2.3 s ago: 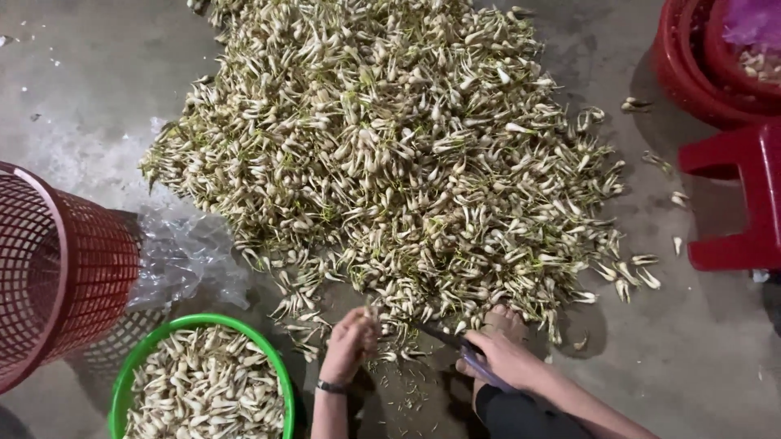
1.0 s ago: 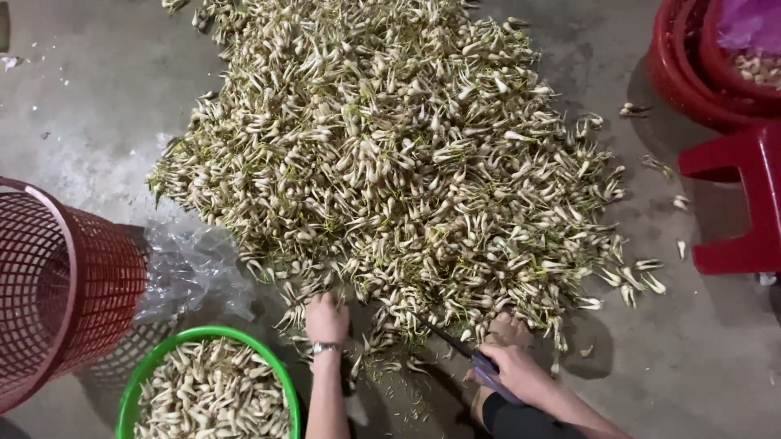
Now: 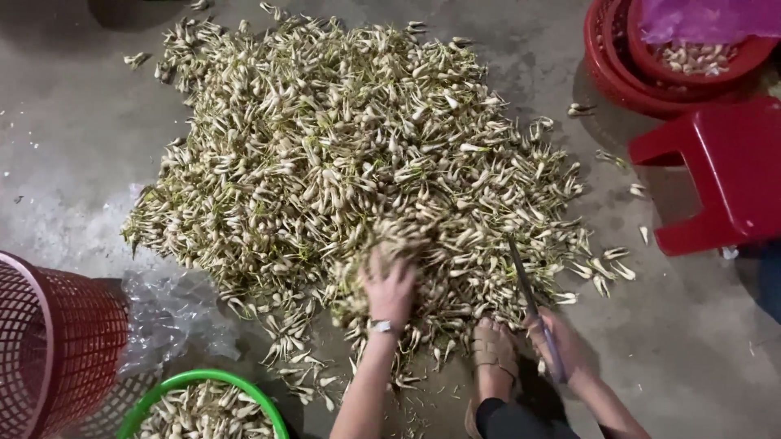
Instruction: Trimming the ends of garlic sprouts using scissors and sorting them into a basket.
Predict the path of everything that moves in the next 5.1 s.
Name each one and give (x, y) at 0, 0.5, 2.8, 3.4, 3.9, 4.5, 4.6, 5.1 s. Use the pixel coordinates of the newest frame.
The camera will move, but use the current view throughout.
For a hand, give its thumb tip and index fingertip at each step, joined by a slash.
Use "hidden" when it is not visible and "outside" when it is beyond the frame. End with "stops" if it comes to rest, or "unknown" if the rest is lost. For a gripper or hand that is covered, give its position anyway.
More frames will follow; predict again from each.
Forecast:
purple-handled scissors: (535, 312) (504, 326) (436, 328) (449, 346) (452, 371) (445, 372) (449, 373) (456, 362)
handful of garlic sprouts: (395, 240) (299, 298) hidden hidden hidden hidden hidden hidden
white garlic sprout: hidden hidden hidden hidden (343, 337) (372, 352) (367, 360) hidden
left hand: (405, 273)/(413, 260) (308, 304)/(290, 294) outside (365, 299)/(352, 288) (347, 346)/(339, 333) (374, 367)/(374, 344) (362, 359)/(367, 345) (358, 312)/(357, 311)
right hand: (530, 324)/(530, 327) (498, 337)/(505, 316) (453, 348)/(451, 332) (446, 369)/(464, 362) (445, 383)/(460, 380) (435, 389)/(454, 383) (437, 391)/(462, 382) (448, 378)/(468, 372)

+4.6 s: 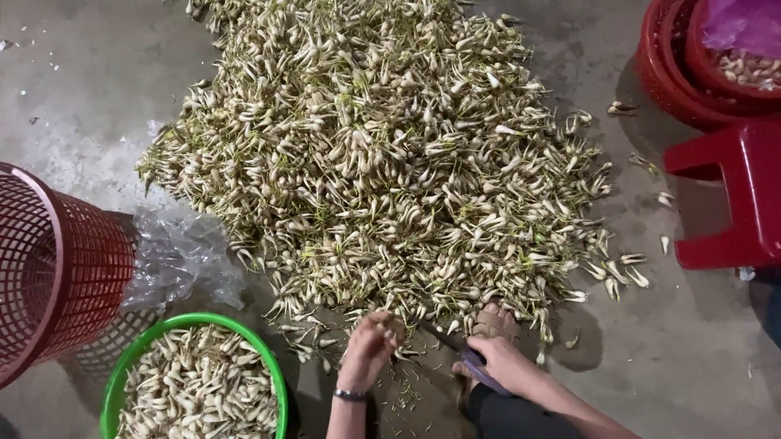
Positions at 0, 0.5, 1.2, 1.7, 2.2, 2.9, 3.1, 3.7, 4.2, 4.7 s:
purple-handled scissors: (465, 354) (472, 344) (454, 351) (452, 348) (453, 355) (519, 342) (506, 348) (526, 347) (514, 351) (499, 349)
white garlic sprout: hidden hidden hidden (351, 336) (379, 334) hidden hidden hidden hidden hidden
white garlic sprout: hidden hidden hidden hidden hidden (443, 270) (440, 288) hidden hidden hidden
white garlic sprout: hidden hidden hidden hidden hidden hidden hidden (479, 296) (429, 300) hidden
left hand: (384, 328)/(389, 316) (379, 284)/(378, 283) (369, 360)/(375, 348) (354, 350)/(353, 323) (389, 345)/(381, 325) (452, 271)/(441, 270) (434, 294)/(436, 281) (479, 296)/(471, 301) (420, 308)/(422, 295) (401, 304)/(399, 300)
right hand: (453, 369)/(476, 364) (463, 358)/(483, 355) (449, 370)/(470, 362) (447, 367)/(462, 357) (447, 373)/(465, 359) (514, 355)/(532, 360) (501, 367)/(512, 364) (520, 356)/(516, 348) (509, 365)/(515, 354) (504, 370)/(509, 360)

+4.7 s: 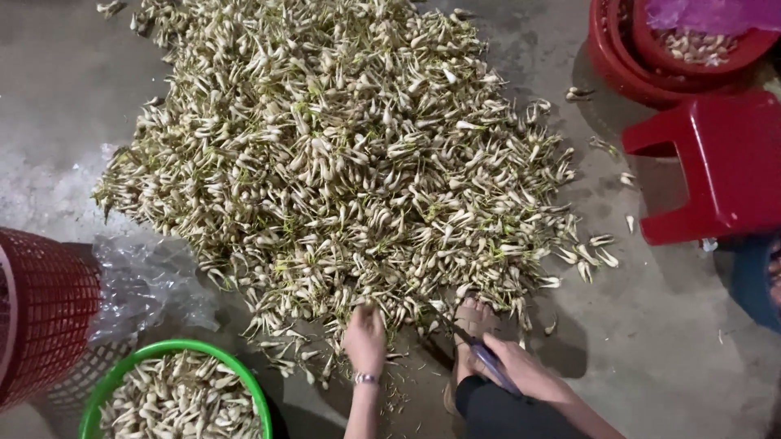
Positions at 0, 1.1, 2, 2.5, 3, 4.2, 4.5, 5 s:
purple-handled scissors: (476, 346) (448, 355) (480, 317) (453, 357) (442, 360) (439, 352) stops
white garlic sprout: hidden hidden hidden (354, 339) (375, 345) hidden hidden hidden
left hand: (376, 312)/(374, 308) (376, 359)/(385, 331) (367, 338)/(377, 324) (362, 345)/(359, 340) (382, 357)/(386, 353) (377, 355)/(384, 348) (327, 321)/(327, 336) (335, 328)/(345, 318)
right hand: (482, 367)/(487, 357) (454, 378)/(463, 363) (469, 313)/(499, 313) (443, 368)/(456, 354) (438, 379)/(459, 369) (430, 372)/(449, 358) (438, 367)/(461, 356) (434, 365)/(453, 354)

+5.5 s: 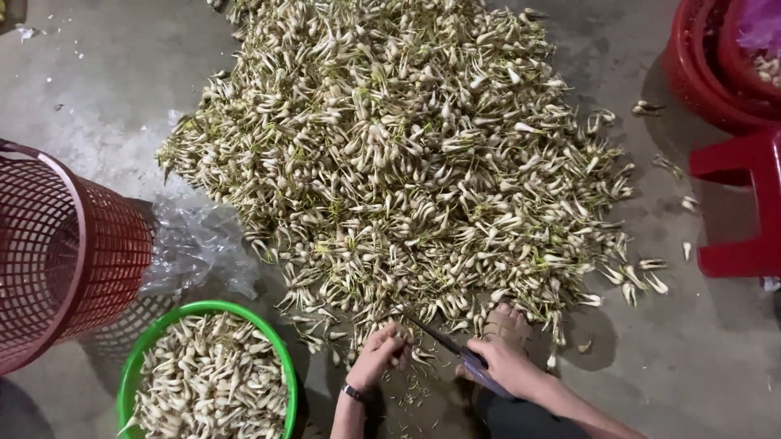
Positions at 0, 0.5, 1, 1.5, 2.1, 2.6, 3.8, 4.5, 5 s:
purple-handled scissors: (464, 354) (468, 351) (461, 350) (473, 353) (483, 337) (496, 336) (468, 356) (461, 351) (476, 345)
white garlic sprout: hidden hidden hidden hidden hidden hidden (379, 311) (399, 324) hidden
left hand: (398, 341)/(412, 340) (344, 311)/(334, 306) (391, 330)/(401, 322) (314, 363)/(316, 341) (423, 322)/(421, 315) (377, 279)/(370, 260) (378, 322)/(376, 306) (391, 331)/(396, 317) (379, 277)/(371, 268)
right hand: (454, 368)/(476, 366) (471, 360)/(474, 359) (454, 371)/(475, 361) (464, 360)/(480, 359) (484, 355)/(486, 333) (490, 357)/(508, 354) (465, 369)/(478, 364) (455, 370)/(475, 364) (473, 359)/(484, 356)

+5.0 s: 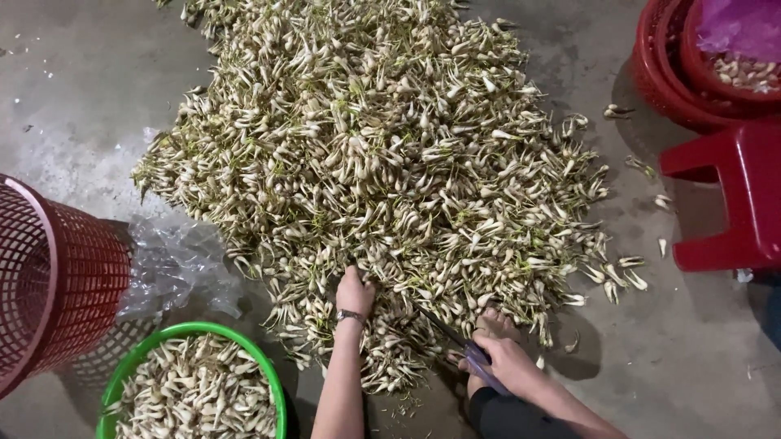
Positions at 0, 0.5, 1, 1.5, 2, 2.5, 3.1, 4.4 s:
white garlic sprout: hidden hidden hidden (362, 304) (396, 325) hidden hidden hidden
left hand: (369, 285)/(360, 276) (388, 313)/(391, 300) (346, 297)/(346, 297) (362, 314)/(362, 307) (399, 332)/(405, 328) (348, 289)/(345, 277) (396, 332)/(397, 333) (385, 322)/(374, 294)
right hand: (465, 363)/(476, 359) (464, 366)/(468, 356) (461, 360)/(476, 358) (467, 363)/(472, 362) (445, 369)/(469, 365) (466, 362)/(470, 359) (450, 372)/(463, 359) (452, 363)/(468, 356)

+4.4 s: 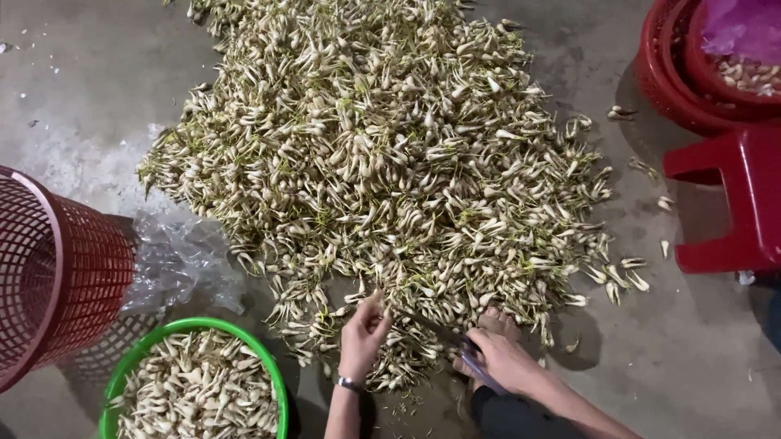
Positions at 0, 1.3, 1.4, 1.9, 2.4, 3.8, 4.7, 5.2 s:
purple-handled scissors: (458, 343) (472, 339) (469, 341) (467, 352) (472, 344) (463, 352) (534, 347) (519, 337)
left hand: (389, 320)/(379, 292) (403, 309)/(412, 295) (406, 323)/(417, 325) (370, 351)/(378, 333) (335, 263)/(325, 259) (398, 324)/(398, 314) (388, 305)/(379, 298) (436, 291)/(439, 270)
right hand: (455, 361)/(471, 354) (471, 358)/(484, 350) (472, 356)/(479, 350) (460, 368)/(480, 365) (474, 361)/(478, 357) (457, 366)/(465, 364) (521, 362)/(527, 339) (514, 360)/(517, 338)

